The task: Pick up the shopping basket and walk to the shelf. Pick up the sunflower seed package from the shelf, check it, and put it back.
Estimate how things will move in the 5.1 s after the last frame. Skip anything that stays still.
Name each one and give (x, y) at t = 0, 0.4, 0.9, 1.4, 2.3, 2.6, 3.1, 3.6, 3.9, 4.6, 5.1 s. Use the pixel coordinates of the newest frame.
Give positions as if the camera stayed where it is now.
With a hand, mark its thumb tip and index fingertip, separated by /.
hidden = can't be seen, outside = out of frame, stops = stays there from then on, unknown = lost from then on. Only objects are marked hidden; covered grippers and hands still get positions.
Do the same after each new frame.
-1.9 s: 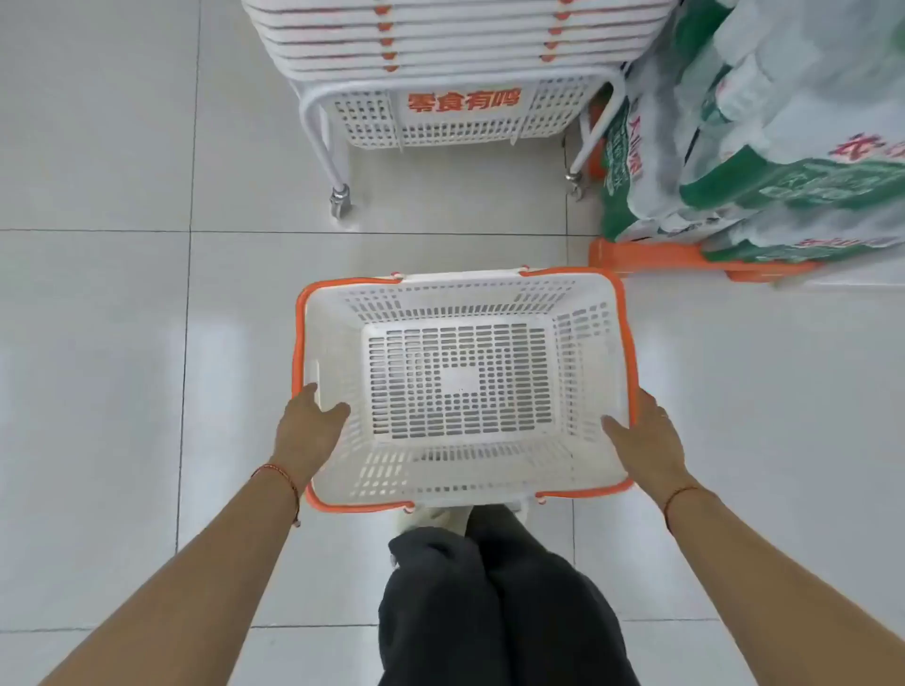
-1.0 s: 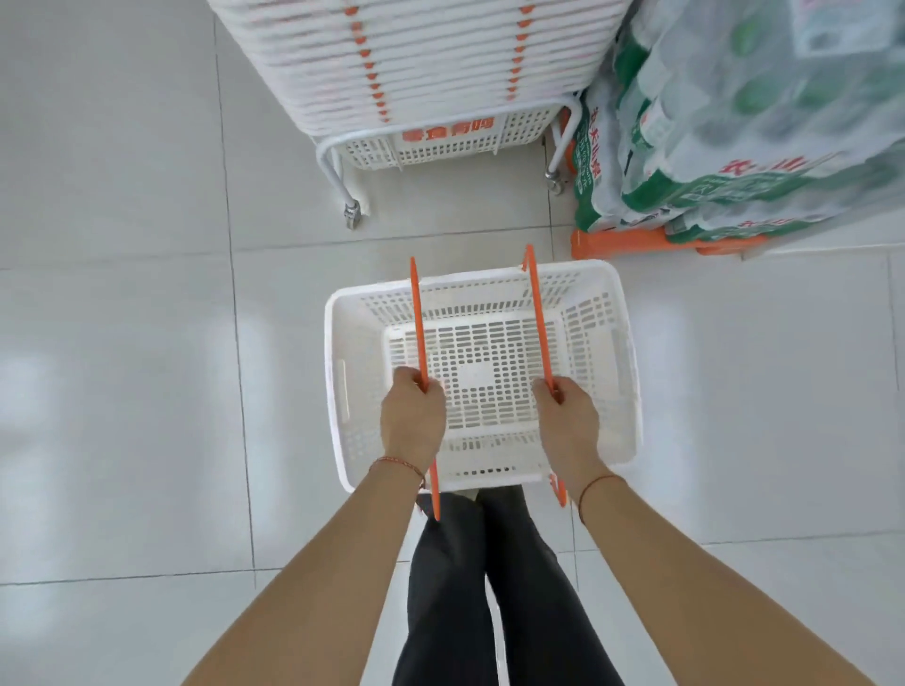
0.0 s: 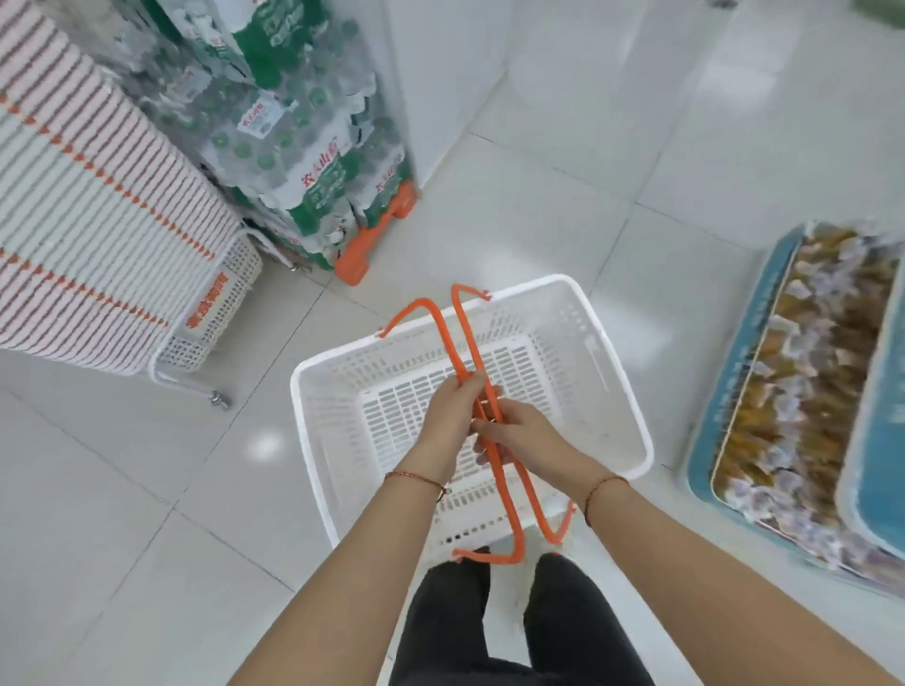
white shopping basket with orange handles: (467, 417) (657, 556) outside (816, 682) (781, 628) (782, 636) stops
left hand: (483, 371)/(491, 384) (707, 539)/(715, 571) outside outside (814, 647)/(791, 625) outside outside outside outside outside outside
right hand: (475, 422)/(467, 425) (702, 595)/(684, 597) outside outside outside outside outside outside outside outside outside

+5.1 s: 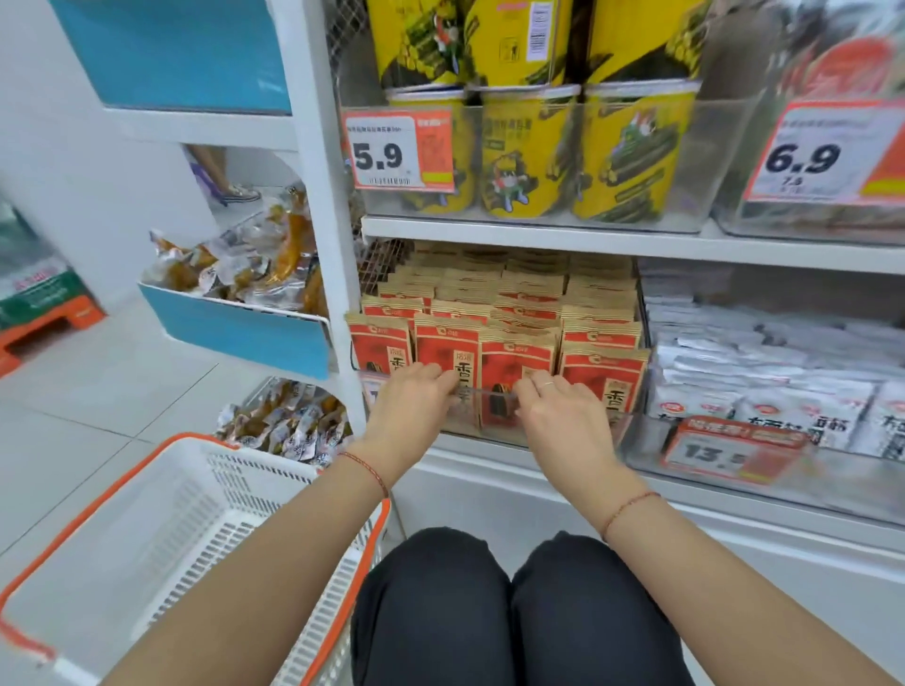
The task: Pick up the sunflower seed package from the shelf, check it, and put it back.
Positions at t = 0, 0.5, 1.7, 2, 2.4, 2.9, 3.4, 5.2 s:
clear plastic bin of sunflower seed packets: (498, 347) (500, 342) (493, 381) (488, 367) (493, 376) (502, 386) stops
left hand: (448, 405)/(442, 399) (456, 371)/(452, 373) (439, 456)/(436, 450) (428, 425)/(425, 430) (452, 426)/(449, 423) (422, 270)/(421, 284) (419, 297)/(421, 289) (407, 291)/(423, 283)
right hand: (541, 443)/(530, 406) (521, 405)/(522, 390) (517, 466)/(517, 456) (510, 452)/(512, 440) (525, 458)/(526, 459) (471, 282)/(477, 281) (405, 287)/(424, 240) (440, 252)/(442, 269)

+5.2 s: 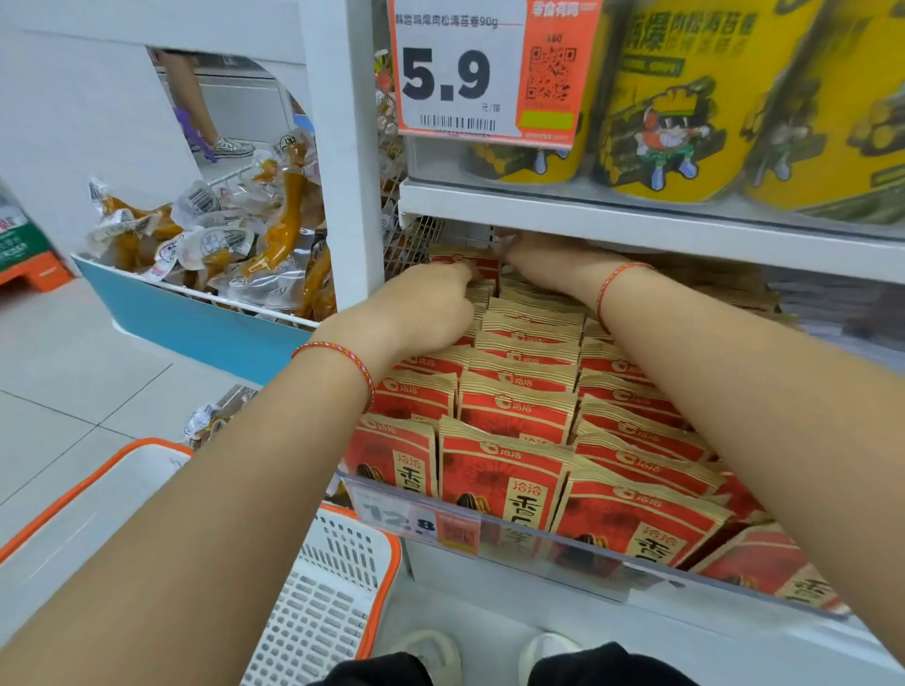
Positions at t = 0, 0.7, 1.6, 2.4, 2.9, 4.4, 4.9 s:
red and tan sunflower seed packet: (467, 265) (444, 285) (465, 272) (486, 319) (484, 326) (369, 267) (390, 211)
left hand: (449, 294)/(467, 282) (398, 242)/(454, 219) (443, 201)/(464, 223) (428, 228)/(508, 283) (422, 228)/(509, 301) (290, 250)/(355, 240) (412, 206)/(416, 181)
right hand: (492, 240)/(493, 262) (475, 270)/(475, 264) (534, 229)/(504, 257) (535, 146)/(511, 192) (532, 156)/(501, 198) (470, 300)/(434, 311) (525, 260)/(492, 264)

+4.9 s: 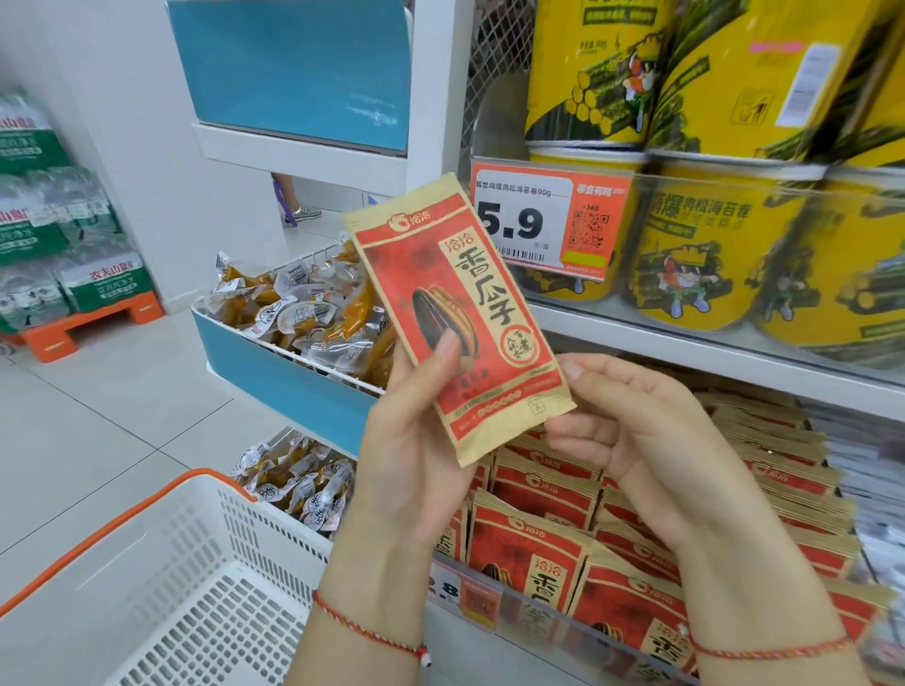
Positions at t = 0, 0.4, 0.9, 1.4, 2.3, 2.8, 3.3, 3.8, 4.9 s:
red and tan sunflower seed packet: (457, 320) (536, 345) (566, 368) (605, 395) (448, 317) (515, 339) (585, 303) (589, 336) (506, 345)
left hand: (477, 328)/(477, 294) (549, 399)/(536, 283) (565, 435)/(571, 316) (620, 447)/(585, 315) (458, 325)/(445, 301) (473, 350)/(528, 325) (525, 335)/(532, 283) (460, 346)/(488, 326) (519, 416)/(501, 364)
right hand: (559, 366)/(532, 365) (610, 289)/(608, 268) (617, 307)/(625, 283) (642, 282)/(600, 290) (528, 388)/(511, 400) (545, 376)/(518, 348) (564, 363)/(568, 327) (587, 361)/(573, 317) (511, 347)/(535, 373)

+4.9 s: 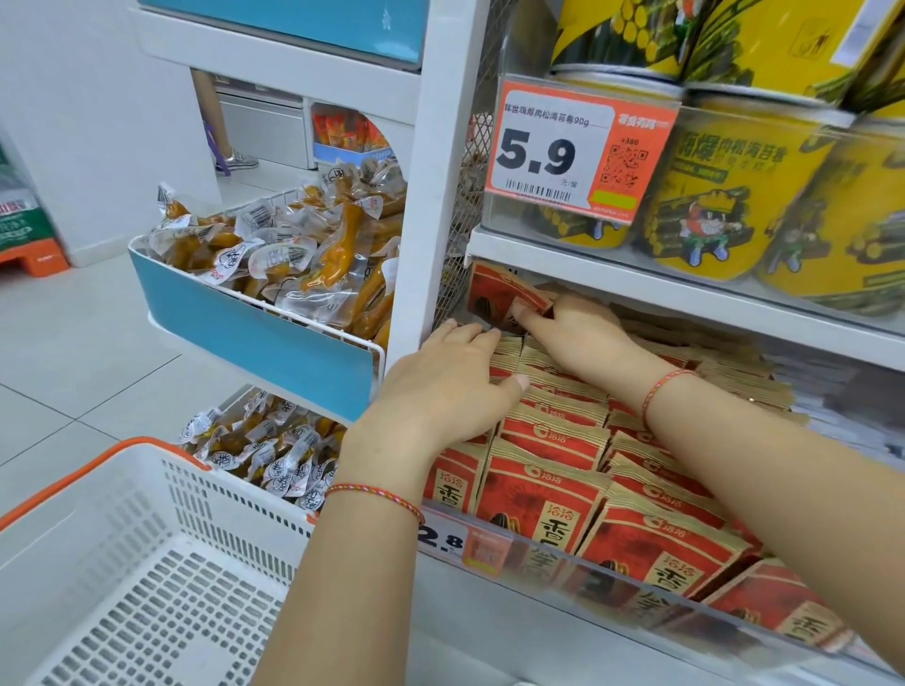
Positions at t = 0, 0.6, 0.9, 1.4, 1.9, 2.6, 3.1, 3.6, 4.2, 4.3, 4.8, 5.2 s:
red and tan sunflower seed packet: (506, 297) (489, 316) (488, 319) (502, 301) (504, 302) (524, 300) stops
red and tan sunflower seed packet: hidden hidden hidden hidden hidden (481, 319) (494, 336) (582, 286) (546, 342) (547, 345) (529, 321) (472, 293)
left hand: (526, 368)/(501, 317) (528, 365)/(502, 313) (527, 365)/(501, 313) (529, 366)/(503, 316) (529, 364)/(502, 314) (527, 362)/(502, 313) (465, 264)/(486, 254) (600, 291)/(599, 271) (509, 269)/(554, 305) (513, 273)/(556, 308) (469, 263)/(510, 290) (399, 260)/(445, 278)
right hand: (510, 300)/(529, 328) (507, 319)/(520, 272) (516, 337)/(508, 293) (522, 302)/(529, 283) (533, 303)/(528, 289) (493, 319)/(496, 314) (522, 319)/(511, 304) (660, 153)/(635, 149) (605, 240)/(568, 267) (606, 237)/(571, 272) (606, 289)/(569, 322) (562, 356)/(524, 359)

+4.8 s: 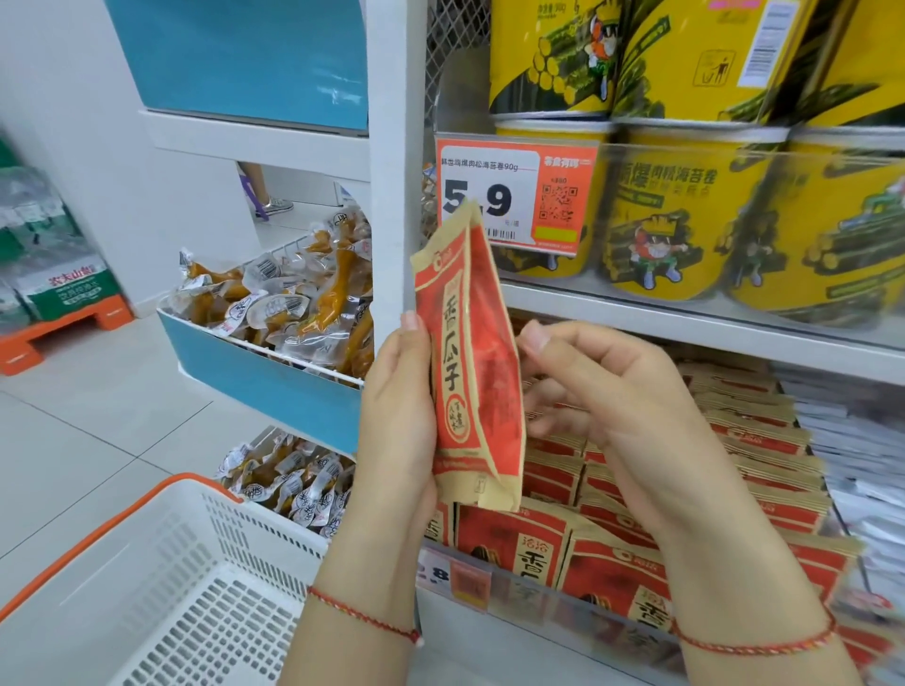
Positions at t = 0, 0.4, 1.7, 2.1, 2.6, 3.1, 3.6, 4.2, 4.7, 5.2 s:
red and tan sunflower seed packet: (471, 361) (415, 339) (427, 331) (526, 332) (534, 323) (387, 319) (401, 319) (409, 321) (504, 291) (445, 332)
left hand: (419, 308)/(466, 327) (355, 311)/(405, 321) (433, 310)/(438, 292) (564, 356)/(544, 274) (531, 330)/(538, 283) (366, 283)/(340, 258) (381, 293)/(340, 261) (381, 276)/(397, 273) (410, 315)/(421, 278) (478, 328)/(482, 312)
right hand: (522, 332)/(498, 363) (477, 401)/(461, 401) (555, 315)/(526, 348) (558, 285)/(556, 307) (565, 297)/(544, 313) (499, 391)/(482, 385) (488, 388)/(463, 397) (496, 349)/(478, 318) (573, 308)/(496, 315) (456, 401)/(515, 274)

